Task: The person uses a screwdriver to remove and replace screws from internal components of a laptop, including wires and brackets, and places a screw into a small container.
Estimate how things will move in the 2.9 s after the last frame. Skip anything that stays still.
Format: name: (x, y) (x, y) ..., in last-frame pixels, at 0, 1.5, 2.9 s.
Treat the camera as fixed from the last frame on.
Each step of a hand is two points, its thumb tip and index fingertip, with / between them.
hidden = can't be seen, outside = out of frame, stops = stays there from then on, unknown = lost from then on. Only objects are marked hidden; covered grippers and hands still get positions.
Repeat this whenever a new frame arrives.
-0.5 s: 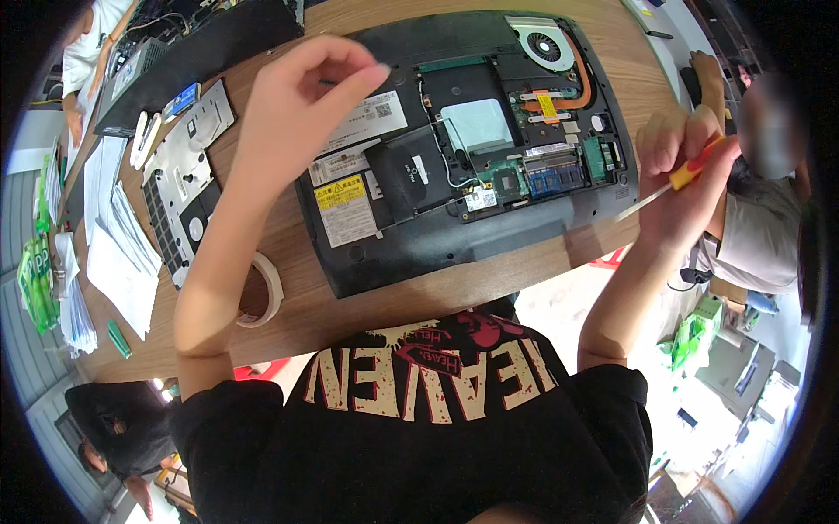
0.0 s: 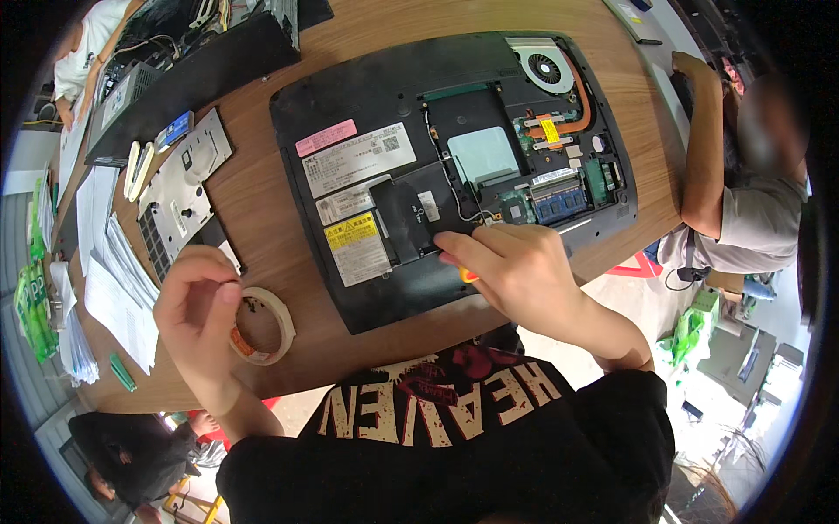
red and yellow screwdriver: (505, 258) (608, 215) (629, 237)
black hard drive bracket: (418, 211) (485, 264) (504, 282)
left hand: (234, 281)/(225, 275) (425, 227)/(435, 207) (458, 243)/(460, 225)
right hand: (458, 264)/(451, 236) (531, 279)/(528, 274) (543, 293)/(540, 300)

